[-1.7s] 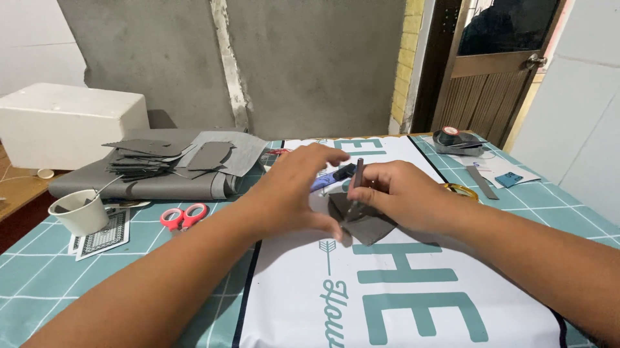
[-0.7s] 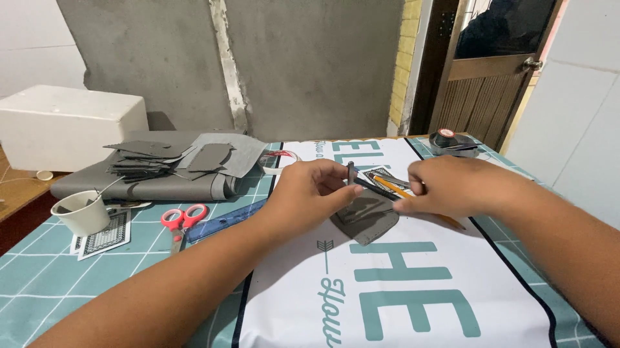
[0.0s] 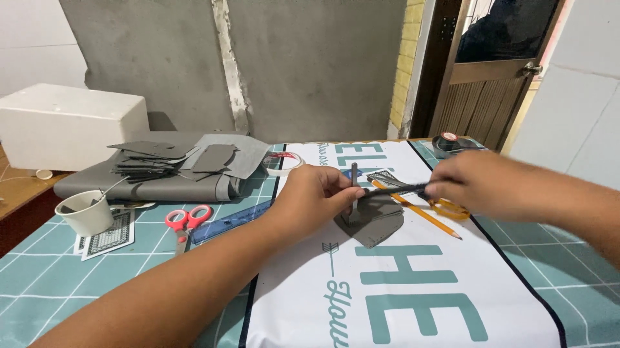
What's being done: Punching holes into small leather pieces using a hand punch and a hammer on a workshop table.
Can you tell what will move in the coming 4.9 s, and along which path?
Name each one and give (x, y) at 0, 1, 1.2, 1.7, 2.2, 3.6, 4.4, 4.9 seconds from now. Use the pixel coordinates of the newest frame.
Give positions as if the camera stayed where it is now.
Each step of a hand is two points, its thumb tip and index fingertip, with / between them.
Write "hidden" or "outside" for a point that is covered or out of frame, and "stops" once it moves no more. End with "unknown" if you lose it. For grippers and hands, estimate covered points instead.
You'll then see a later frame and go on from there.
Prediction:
metal pronged hole punch: (355, 189) (355, 189) (358, 190) (357, 189) (359, 190) (352, 185) (376, 172) (385, 165)
small black hammer: (399, 189) hidden hidden hidden hidden (362, 191) stops
rectangular gray leather piece: (369, 212) (369, 212) (369, 212) (369, 212) (369, 212) (366, 212) (366, 205) (366, 194)
left hand: (361, 191)/(356, 204) (362, 194)/(353, 207) (364, 194)/(352, 208) (364, 195)/(350, 207) (365, 196)/(352, 208) (340, 224)/(343, 223) (341, 239)/(356, 234) (348, 204)/(350, 185)
right hand: (428, 188)/(434, 206) (557, 46)/(512, 89) (495, 133)/(472, 156) (503, 134)/(471, 141) (520, 98)/(485, 127) (351, 199)/(349, 189) (373, 167)/(367, 176) (384, 149)/(376, 168)

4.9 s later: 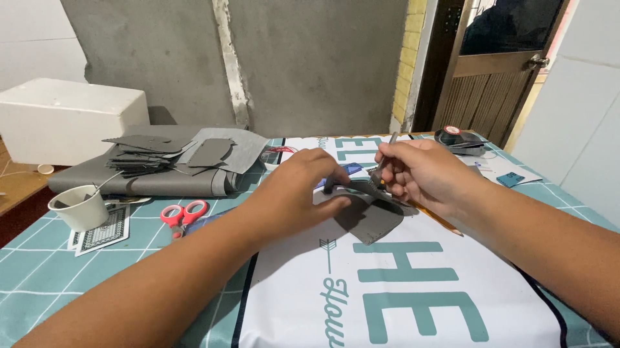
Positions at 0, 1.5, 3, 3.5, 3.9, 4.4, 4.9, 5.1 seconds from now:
metal pronged hole punch: (384, 159) (376, 158) (424, 126) hidden hidden hidden hidden hidden
rectangular gray leather piece: (362, 190) (372, 203) (362, 190) (352, 174) (358, 173) (352, 168) (330, 152) (329, 153)
left hand: (344, 200)/(347, 181) (371, 194)/(380, 188) (350, 161)/(357, 165) (341, 148)/(350, 149) (347, 163)/(354, 155) (349, 187)/(347, 144) (335, 170)/(329, 116) (335, 169)/(329, 115)
right hand: (383, 144)/(375, 163) (368, 141)/(370, 166) (419, 109)/(419, 131) (395, 156)/(414, 174) (371, 171)/(365, 159) (375, 165)/(374, 171) (405, 215)/(375, 194) (403, 226)/(383, 204)

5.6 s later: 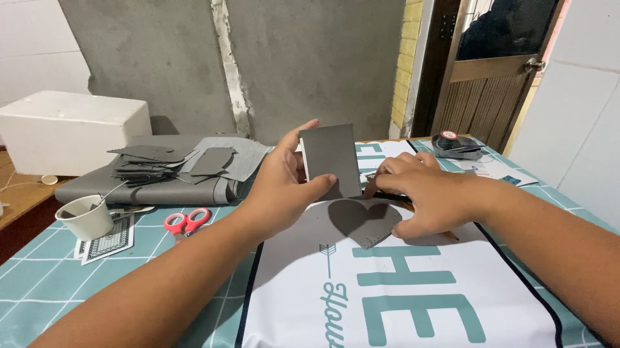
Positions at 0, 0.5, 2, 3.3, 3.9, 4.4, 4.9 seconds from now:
rectangular gray leather piece: (331, 162) (337, 181) (355, 228) stops
heart-shaped gray leather piece: (365, 221) (363, 238) (374, 247) stops
sewing needle: hidden hidden hidden hidden hidden (367, 166) (350, 165)
short loose strand of thread: hidden hidden hidden (462, 78) (394, 94) (389, 121) (360, 155)
left hand: (333, 183)/(321, 128) (330, 193)/(333, 146) (352, 178)/(346, 172) (346, 172)/(345, 166) (377, 168)/(375, 156) (367, 168)/(372, 162) (347, 173)/(347, 170)
right hand: (398, 233)/(379, 204) (386, 232)/(386, 211) (470, 146)/(468, 137) (470, 82)/(466, 78) (405, 74)/(398, 80) (410, 78)/(403, 82) (383, 143)/(377, 135)

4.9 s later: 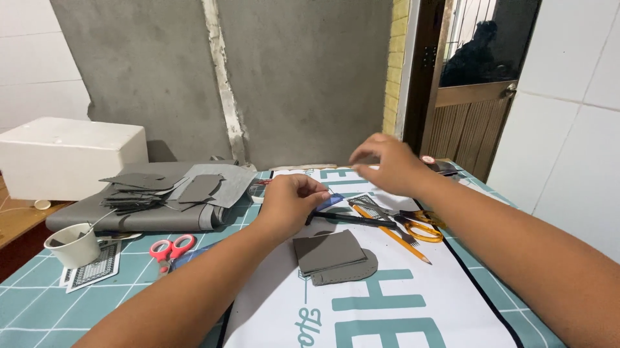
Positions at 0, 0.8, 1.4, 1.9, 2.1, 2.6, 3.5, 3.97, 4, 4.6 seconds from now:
sewing needle: (326, 191) (332, 197) (332, 197) (332, 198) (331, 198) (333, 199) (334, 203) hidden hidden hidden
short loose strand of thread: (336, 182) (334, 197) (334, 196) (334, 196) (335, 192) (335, 196) (342, 190) (409, 131) (413, 130) hidden
right hand: (357, 171)/(352, 162) (335, 194)/(336, 193) (336, 196)/(338, 194) (337, 195)/(337, 195) (339, 192)/(338, 191) (337, 197)/(336, 196) (347, 187)/(349, 187) (416, 124)/(419, 122) (421, 121)/(425, 119) (511, 112)/(506, 113)

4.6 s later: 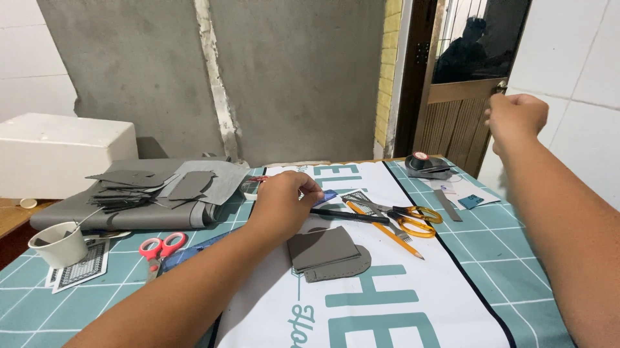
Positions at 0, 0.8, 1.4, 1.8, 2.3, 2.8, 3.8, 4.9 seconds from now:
spool of dark thread: (418, 161) (415, 162) (418, 134) (401, 102) (362, 166) (348, 181) (348, 187) (369, 187)
left hand: (319, 193)/(319, 198) (315, 197)/(320, 191) (316, 203)/(321, 192) (317, 217)/(326, 206) (336, 239)/(343, 230) (324, 174)/(331, 184) (341, 187)/(341, 170) (335, 183)/(339, 178)
right hand: (503, 107)/(497, 108) (414, 148)/(412, 133) (424, 131)/(418, 122) (412, 91)/(402, 85) (365, 156)/(360, 150) (351, 163)/(342, 165) (351, 157)/(352, 188) (355, 157)/(357, 163)

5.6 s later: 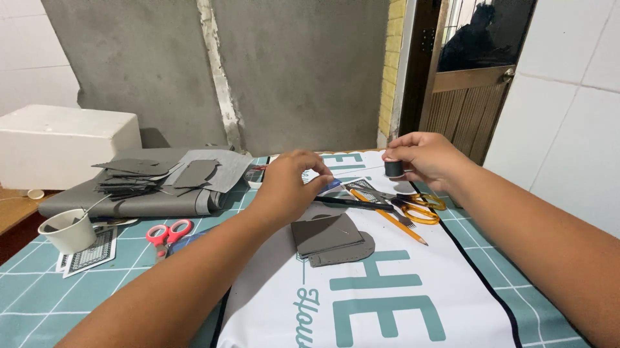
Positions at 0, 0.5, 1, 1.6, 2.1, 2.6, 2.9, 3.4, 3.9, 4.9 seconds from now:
spool of dark thread: (393, 166) (424, 144) (446, 143) (416, 178) (425, 178) stops
sewing needle: (344, 231) (344, 231) (344, 231) (344, 231) (344, 231) (344, 231) (344, 231) (344, 230) (340, 166) (343, 165)
left hand: (326, 177)/(330, 171) (302, 168)/(304, 166) (265, 154)/(269, 161) (315, 165)/(317, 159) (327, 170)/(330, 168) (337, 175)/(338, 173) (343, 202)/(344, 192) (343, 230)/(341, 229) (331, 166)/(337, 167) (340, 170)/(343, 161)
right hand: (384, 153)/(389, 146) (421, 134)/(435, 120) (443, 134)/(453, 121) (413, 171)/(410, 164) (414, 155)/(414, 152) (345, 184)/(343, 178) (363, 162)/(360, 163) (370, 157)/(366, 157) (368, 149)/(364, 152) (350, 168)/(348, 168)

